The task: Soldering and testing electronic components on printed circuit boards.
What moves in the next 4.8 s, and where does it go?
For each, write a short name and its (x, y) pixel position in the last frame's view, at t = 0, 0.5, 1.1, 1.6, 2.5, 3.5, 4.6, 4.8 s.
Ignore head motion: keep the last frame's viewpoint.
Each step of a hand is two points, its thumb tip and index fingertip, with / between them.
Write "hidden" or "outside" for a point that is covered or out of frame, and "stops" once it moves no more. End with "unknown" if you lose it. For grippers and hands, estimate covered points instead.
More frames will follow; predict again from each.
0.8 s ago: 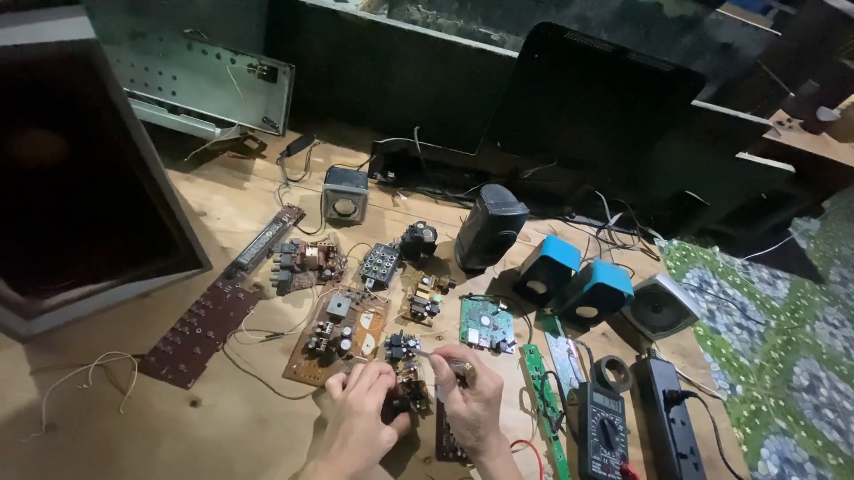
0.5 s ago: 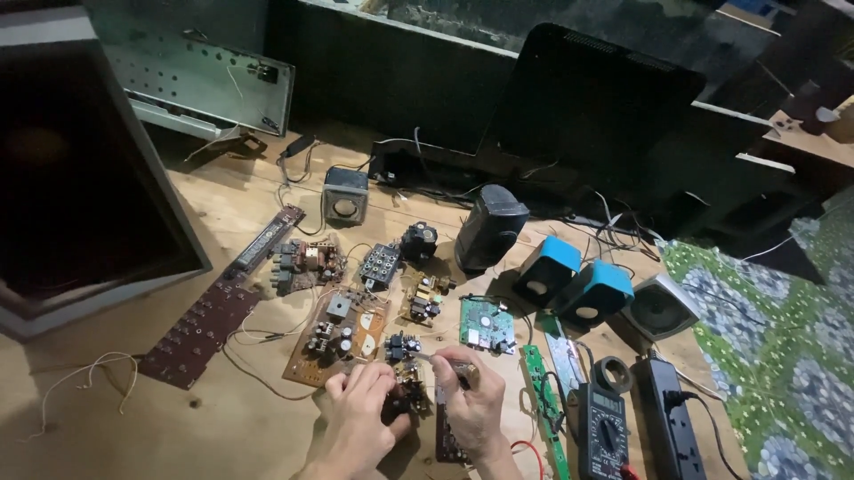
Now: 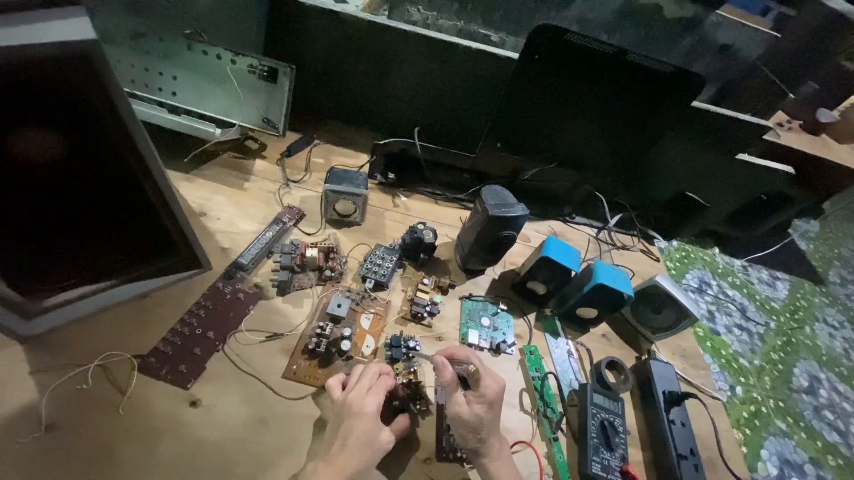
slim clear-handled tester screwdriver: (450, 363) (447, 363) (448, 361) (446, 363) (448, 365) (454, 364) hidden outside
left hand: (404, 419)/(398, 394) (407, 418)/(397, 393) (402, 421)/(395, 394) (407, 418)/(398, 390) (406, 418)/(400, 395) (408, 419)/(400, 394) (348, 410)/(343, 393) (331, 399)/(324, 385)
right hand: (439, 360)/(436, 361) (435, 361)/(431, 355) (433, 360)/(429, 356) (434, 361)/(429, 360) (443, 361)/(440, 362) (449, 360)/(443, 361) (596, 370)/(586, 374) (619, 441)/(617, 437)

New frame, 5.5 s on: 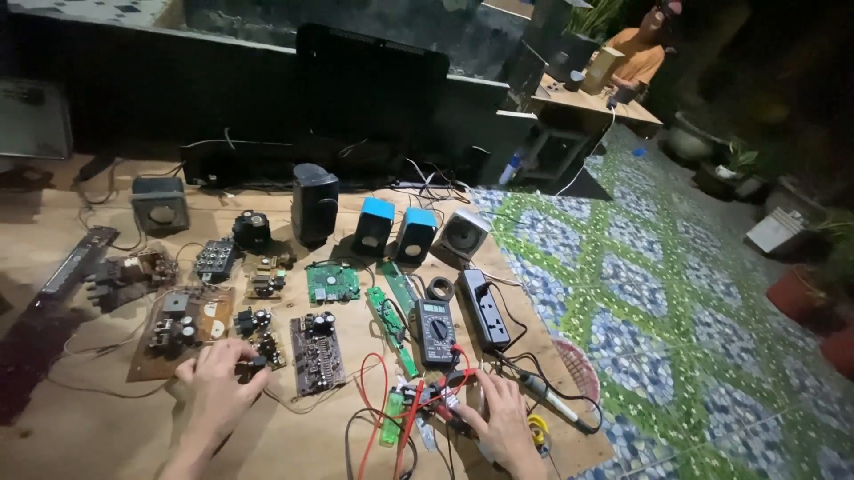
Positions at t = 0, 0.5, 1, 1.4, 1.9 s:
left hand: (264, 372)/(258, 363) (277, 370)/(272, 360) (304, 369)/(296, 360) (322, 368)/(314, 359) (320, 373)/(312, 364)
right hand: (460, 401)/(475, 370) (467, 432)/(470, 428) (440, 451)/(451, 442) (457, 457)/(460, 438) (601, 434)/(600, 433)

